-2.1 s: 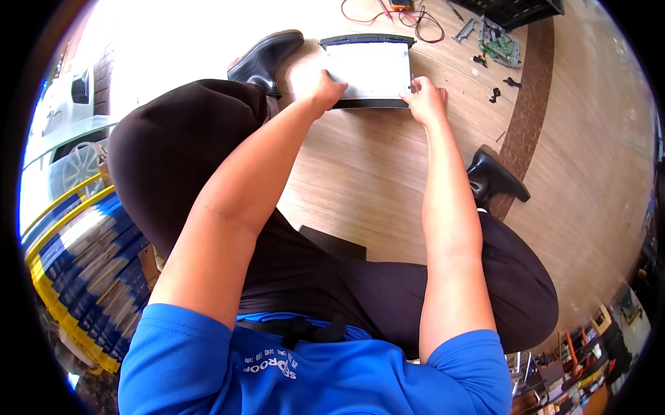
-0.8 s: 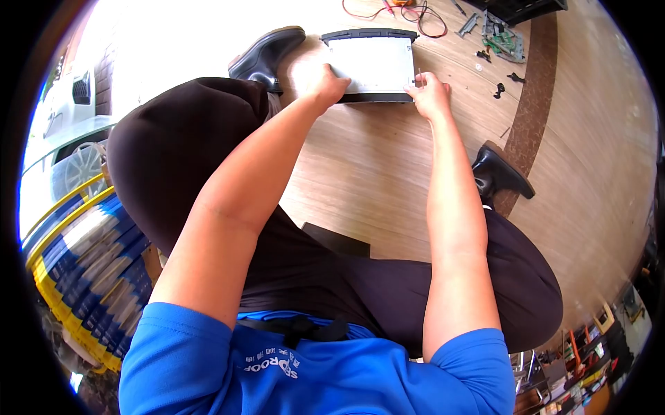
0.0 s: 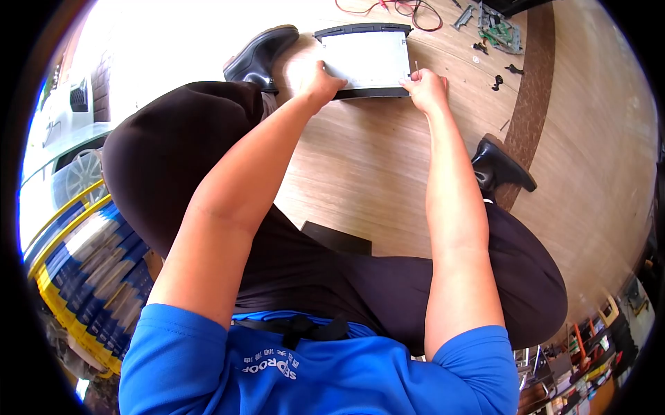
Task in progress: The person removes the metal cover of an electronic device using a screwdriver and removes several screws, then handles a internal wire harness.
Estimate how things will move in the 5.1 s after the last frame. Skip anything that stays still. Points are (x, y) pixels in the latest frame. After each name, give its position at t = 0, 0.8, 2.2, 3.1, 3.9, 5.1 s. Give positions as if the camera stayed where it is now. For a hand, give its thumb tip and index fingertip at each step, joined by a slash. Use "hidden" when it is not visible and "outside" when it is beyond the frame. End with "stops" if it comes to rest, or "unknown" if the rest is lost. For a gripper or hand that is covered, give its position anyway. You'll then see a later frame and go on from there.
small green-handled screwdriver: (418, 71) (418, 69) (407, 77) stops
left hand: (344, 83)/(323, 64) (343, 79)/(322, 64) (337, 78)/(320, 69) (338, 110)/(314, 64) (338, 107)/(316, 70) (329, 99)/(312, 73)
right hand: (398, 81)/(411, 79) (398, 82)/(413, 80) (390, 92)/(404, 83) (391, 91)/(404, 86) (394, 87)/(404, 85) (394, 91)/(400, 88)

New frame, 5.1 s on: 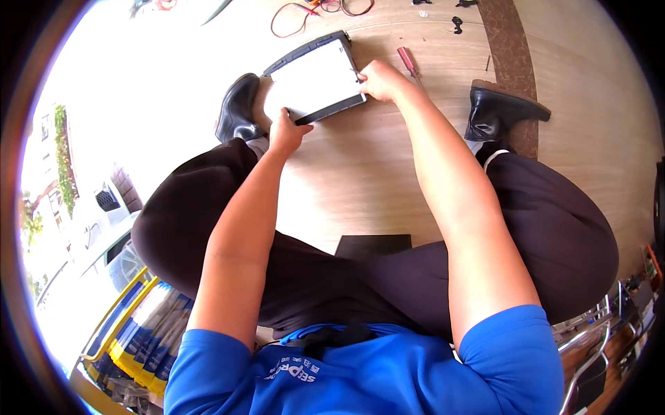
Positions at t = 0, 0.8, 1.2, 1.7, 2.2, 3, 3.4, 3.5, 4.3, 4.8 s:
silver metal cover plate: (316, 83) (313, 110) (337, 106) (335, 108) (346, 101) stops
car stereo chassis with black faceplate: (314, 77) (313, 104) (342, 102) (339, 104) (350, 97) stops
small green-handled screwdriver: (361, 76) (354, 63) (391, 104) (409, 89) hidden hidden hidden hidden hidden hidden
left hand: (308, 129)/(285, 114) (305, 126)/(312, 124) (321, 112)/(312, 119) (310, 105)/(301, 113) (318, 100)/(300, 104) (319, 97)/(297, 105) (320, 97)/(298, 106) stops
right hand: (356, 95)/(362, 89) (357, 73)/(363, 75) (387, 120)/(403, 128) (390, 93)/(394, 83) (364, 62)/(373, 71) (352, 67)/(361, 64) (346, 77)/(362, 62) stops

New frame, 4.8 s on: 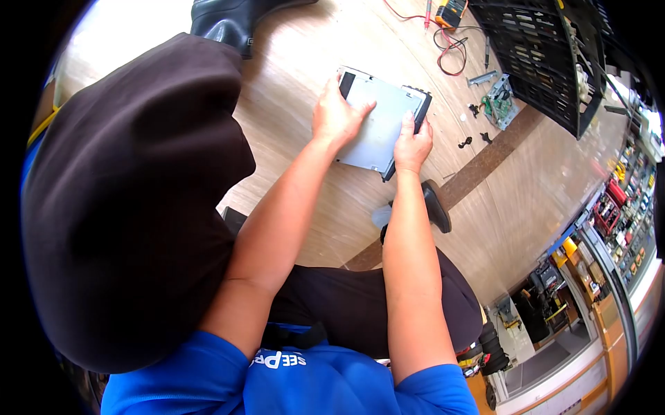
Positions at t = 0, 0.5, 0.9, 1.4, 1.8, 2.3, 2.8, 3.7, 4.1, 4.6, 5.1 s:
silver metal cover plate: (378, 122) (378, 123) (374, 122) (375, 121) (375, 121) (374, 124) (370, 123) (363, 125) stops
car stereo chassis with black faceplate: (384, 124) (385, 125) (382, 124) (381, 123) (382, 123) (381, 126) (377, 125) (370, 127) stops
left hand: (372, 104)/(336, 76) (372, 103)/(336, 76) (368, 105)/(337, 71) (370, 105)/(338, 72) (369, 92)/(334, 61) (372, 84)/(367, 72) (366, 79)/(360, 77) (362, 85)/(357, 79) (366, 86)/(349, 81) (371, 86)/(352, 77) (372, 85)/(353, 76)
right hand: (408, 113)/(415, 111) (408, 115)/(417, 111) (424, 119)/(412, 119) (422, 119)/(414, 120) (425, 119)/(414, 117) (422, 118)/(411, 120) (418, 116)/(407, 118) stops

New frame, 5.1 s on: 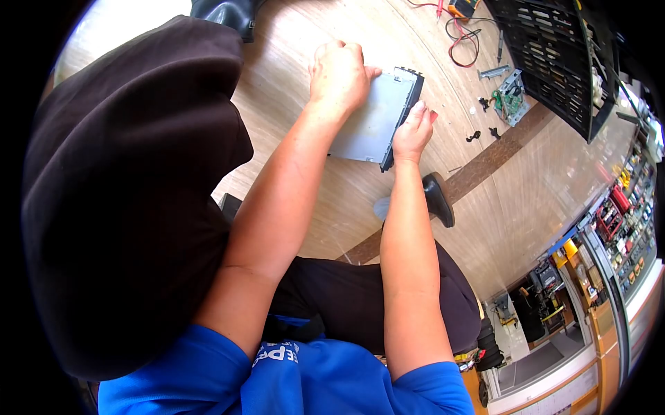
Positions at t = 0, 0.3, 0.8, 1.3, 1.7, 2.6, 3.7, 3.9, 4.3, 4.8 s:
perforated silver metal bracket: hidden hidden hidden hidden hidden hidden (344, 96) (339, 113) (462, 136) (464, 131)
left hand: (377, 71)/(358, 61) (376, 70)/(354, 61) (373, 70)/(347, 60) (372, 70)/(344, 60) (369, 70)/(340, 67) (340, 94)/(312, 81) unknown
right hand: (422, 103)/(411, 106) (421, 102)/(412, 105) (407, 101)/(409, 102) (407, 102)/(412, 101) (413, 103)/(411, 100) (420, 110)/(415, 112) (335, 116)/(353, 108) (322, 132)/(355, 119) (450, 136)/(448, 138) (452, 138)/(447, 133)

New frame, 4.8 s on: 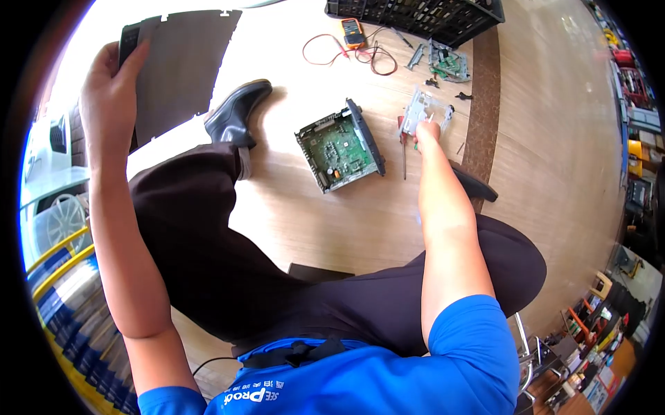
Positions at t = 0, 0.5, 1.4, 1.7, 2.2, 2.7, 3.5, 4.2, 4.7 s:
silver metal cover plate: (179, 75) (211, 63) (324, 161) (329, 153) (334, 152) stops
small green-handled screwdriver: (417, 142) (432, 83) (529, 211) (514, 165) (488, 155) (479, 156) (468, 155) (463, 156) (460, 160)
perforated silver metal bracket: (427, 111) (444, 63) (433, 78) stops
left hand: (142, 44)/(133, 44) (184, 34)/(172, 34) (299, 140)/(284, 138) (301, 135)/(288, 134) (305, 133)/(294, 133) (306, 131)/(296, 130) unknown
right hand: (422, 123)/(417, 123) (438, 70)/(436, 72) (532, 153)/(511, 124) (485, 149)/(479, 128) (464, 153)/(463, 131) (458, 156)/(460, 132) (451, 156)/(453, 132) (447, 160)/(449, 136) (444, 165)/(445, 139)

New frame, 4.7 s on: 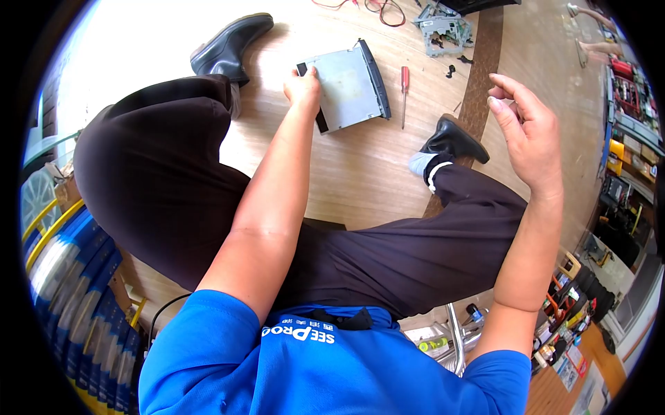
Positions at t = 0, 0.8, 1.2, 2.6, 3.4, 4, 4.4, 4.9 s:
silver metal cover plate: (341, 89) (338, 92) (324, 101) (340, 87) (340, 58) (447, 125) (462, 110) (473, 109)
small green-handled screwdriver: (508, 101) (495, 110) hidden (498, 115) (511, 100) (528, 101) (536, 101) (546, 124)
left hand: (314, 68)/(302, 68) (308, 70)/(301, 73) (304, 83)/(291, 77) (312, 80)/(305, 79) (312, 42)/(323, 40) (458, 110)/(472, 154) (390, 38)/(429, 55) (435, 75)/(445, 74)
right hand: (494, 102)/(495, 80) (487, 111)/(493, 87) (471, 123)/(470, 100) (490, 118)/(492, 99) (506, 108)/(502, 91) (512, 102)/(512, 87) (518, 101)/(511, 104) (532, 131)/(527, 118)

